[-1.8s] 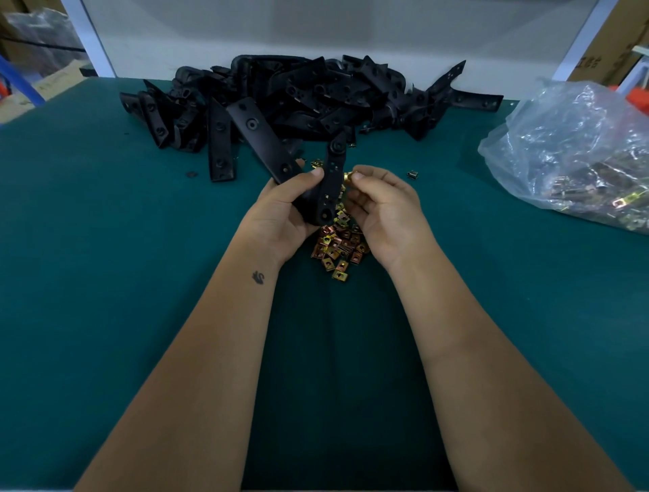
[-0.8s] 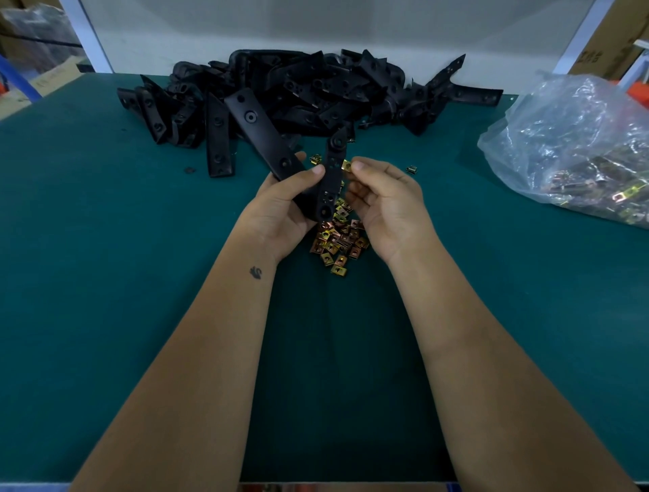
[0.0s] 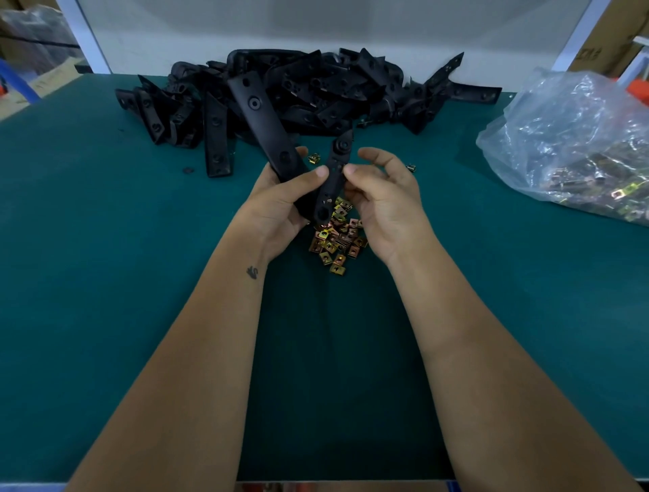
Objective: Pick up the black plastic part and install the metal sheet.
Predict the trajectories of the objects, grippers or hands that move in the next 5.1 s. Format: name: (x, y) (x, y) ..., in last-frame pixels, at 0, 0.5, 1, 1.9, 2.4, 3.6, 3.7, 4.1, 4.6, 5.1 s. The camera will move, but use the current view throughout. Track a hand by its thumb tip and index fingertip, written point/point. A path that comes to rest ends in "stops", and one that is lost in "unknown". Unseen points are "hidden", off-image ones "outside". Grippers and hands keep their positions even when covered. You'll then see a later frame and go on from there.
black angled plastic bracket: (291, 165) (287, 167) (291, 168) (233, 164) (236, 164) (264, 167) (265, 168) (271, 166) stops
small brass metal clip: hidden hidden hidden (266, 132) (270, 133) (306, 149) (307, 149) (315, 149) (314, 144) (314, 141)
left hand: (326, 172)/(311, 151) (322, 178)/(308, 154) (326, 175)/(312, 156) (262, 145)/(257, 144) (267, 147)/(262, 147) (294, 157)/(282, 154) (294, 158)/(283, 155) (303, 172)/(287, 154) (307, 174)/(288, 148) (307, 171)/(289, 145)
right hand: (342, 171)/(356, 154) (337, 174)/(350, 157) (335, 170)/(347, 155) (310, 215)/(310, 205) (310, 224)/(309, 216) (328, 184)/(336, 173) (331, 183)/(339, 174) (344, 179)/(350, 174) (334, 174)/(334, 171) (327, 181)/(324, 171)

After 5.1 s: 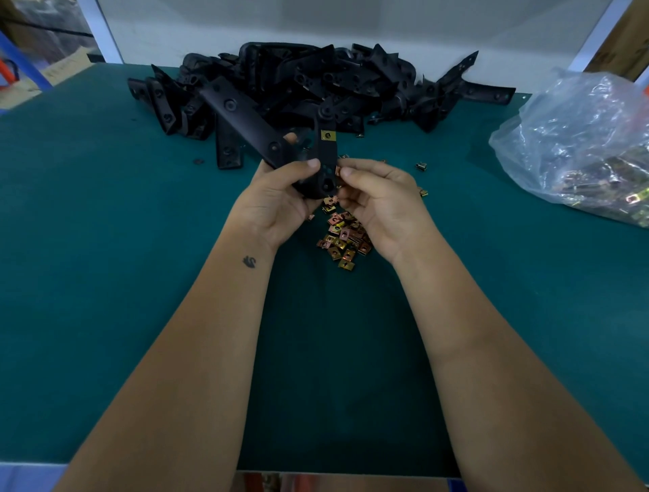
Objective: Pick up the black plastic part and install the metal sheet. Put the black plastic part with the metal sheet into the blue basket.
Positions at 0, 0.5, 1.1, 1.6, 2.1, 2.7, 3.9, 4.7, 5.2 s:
black angled plastic bracket: (283, 155) (292, 153) (294, 157) (297, 154) (295, 152) (301, 150) outside outside outside
small brass metal clip: (328, 135) (335, 130) (340, 136) (342, 131) (340, 124) (345, 118) outside outside hidden
small copper-colored metal clip: (339, 170) (345, 166) (345, 171) (343, 163) (349, 160) (360, 152) outside outside hidden
left hand: (319, 165)/(302, 138) (328, 164)/(306, 132) (332, 167)/(309, 142) (334, 160)/(312, 137) (329, 167)/(316, 138) (318, 152)/(312, 148) outside outside outside
right hand: (338, 175)/(336, 166) (345, 170)/(350, 147) (344, 173)/(361, 165) (345, 164)/(358, 155) (330, 160)/(343, 167) (342, 152)/(352, 154) outside outside outside

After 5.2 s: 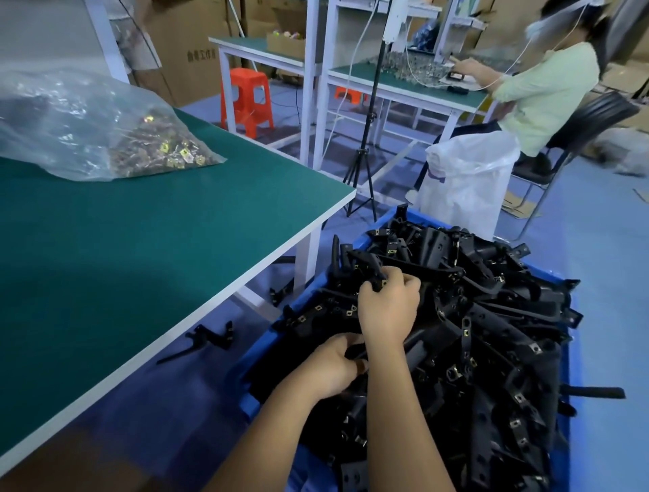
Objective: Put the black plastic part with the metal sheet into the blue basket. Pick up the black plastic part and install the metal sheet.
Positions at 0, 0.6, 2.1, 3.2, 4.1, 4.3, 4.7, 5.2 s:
left hand: (369, 357)/(366, 333) (254, 255)/(276, 231) outside outside outside outside outside outside
right hand: (370, 283)/(383, 268) (271, 192)/(261, 181) outside outside outside outside outside outside

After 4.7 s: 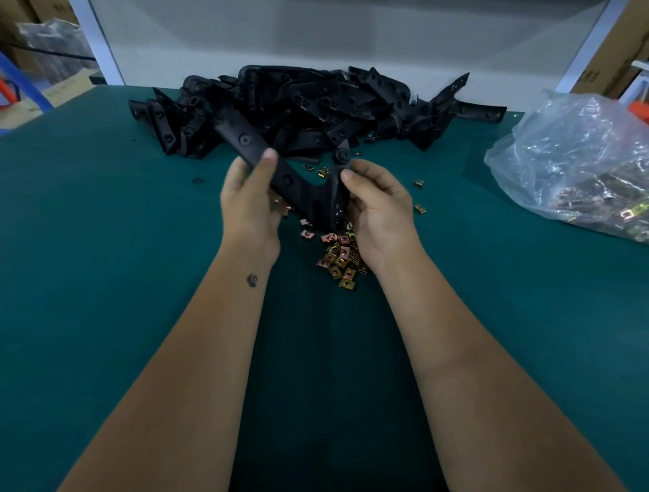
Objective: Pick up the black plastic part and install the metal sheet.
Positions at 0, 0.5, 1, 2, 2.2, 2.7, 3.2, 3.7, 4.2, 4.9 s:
black angled plastic bracket: (296, 189) (300, 187) (302, 186) (304, 183) (299, 183) (299, 180) (300, 181) (303, 181) (300, 179) (256, 190)
small brass metal clip: hidden hidden hidden (360, 172) (353, 169) hidden hidden hidden hidden (276, 153)
left hand: (277, 156)/(275, 165) (336, 175)/(314, 172) (341, 175)/(314, 175) (346, 174)/(315, 166) (339, 172)/(311, 167) (339, 175)/(307, 162) (339, 173)/(306, 158) (341, 176)/(312, 159) (339, 174)/(308, 155) (273, 160)/(273, 160)
right hand: (338, 181)/(346, 168) (371, 166)/(359, 180) (358, 174)/(361, 170) (360, 167)/(356, 176) (352, 172)/(352, 175) (347, 173)/(348, 175) (346, 176)/(326, 181) (340, 179)/(344, 186) (340, 177)/(342, 188) (319, 215)/(341, 218)

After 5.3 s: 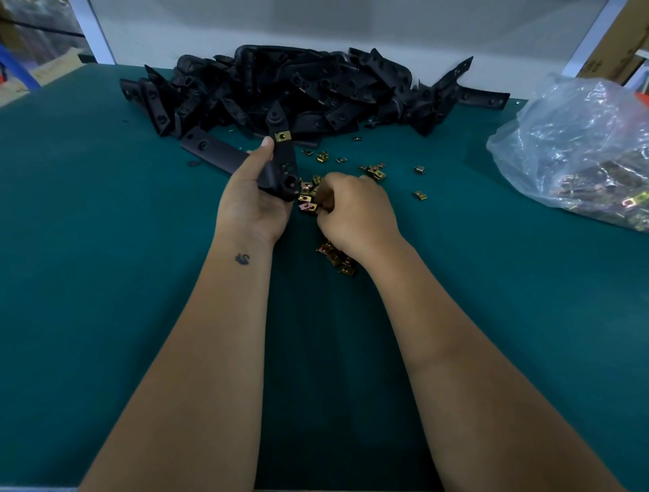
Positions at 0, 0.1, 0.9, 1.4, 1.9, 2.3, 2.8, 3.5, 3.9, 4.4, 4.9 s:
black angled plastic bracket: (259, 170) (260, 170) (270, 159) (269, 157) (272, 156) (276, 155) (284, 149) (293, 149) (291, 149) (294, 150) (287, 150)
small brass metal clip: (283, 136) (285, 136) (305, 131) (306, 131) (309, 130) (314, 133) (323, 124) (335, 129) (333, 129) (339, 132) (324, 124)
small brass metal clip: hidden (320, 201) (335, 155) (328, 160) (327, 165) (325, 168) (330, 159) hidden hidden hidden (338, 159)
left hand: (280, 143)/(277, 148) (281, 144)/(278, 148) (297, 176)/(291, 147) (297, 169)/(294, 146) (301, 165)/(296, 143) (302, 165)/(290, 141) (316, 153)/(307, 134) (325, 161)/(312, 142) (324, 162)/(316, 149) (327, 162)/(320, 149) (317, 168)/(314, 153)
right hand: (325, 209)/(319, 198) (328, 206)/(317, 190) (334, 167)/(335, 146) (328, 174)/(329, 153) (328, 166)/(327, 170) (322, 169)/(322, 173) (327, 159)/(331, 169) (333, 164)/(339, 175) (332, 164)/(335, 175) (329, 165)/(334, 179) (310, 163)/(336, 185)

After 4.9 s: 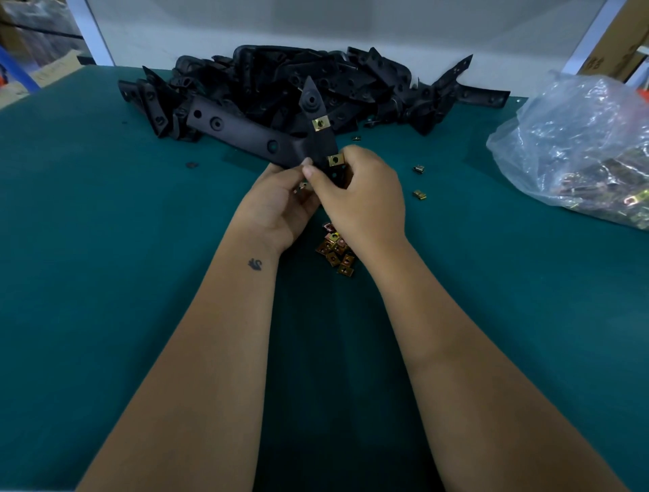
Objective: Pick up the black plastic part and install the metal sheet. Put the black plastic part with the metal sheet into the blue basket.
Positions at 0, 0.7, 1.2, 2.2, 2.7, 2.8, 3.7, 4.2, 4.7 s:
black angled plastic bracket: (285, 150) (290, 152) (306, 161) (344, 168) (613, 218) outside outside outside hidden
small brass metal clip: (321, 124) (330, 124) (354, 143) (376, 114) outside outside hidden hidden hidden
small brass metal clip: (336, 159) (338, 160) (358, 154) (400, 142) outside outside hidden hidden hidden
left hand: (316, 168)/(312, 152) (318, 170)/(319, 153) (330, 178)/(331, 158) (309, 154)/(308, 158) (564, 189)/(557, 193) outside outside outside outside
right hand: (307, 163)/(334, 185) (316, 158)/(339, 182) (341, 146)/(352, 162) (362, 166)/(370, 155) (634, 221)/outside outside outside outside outside

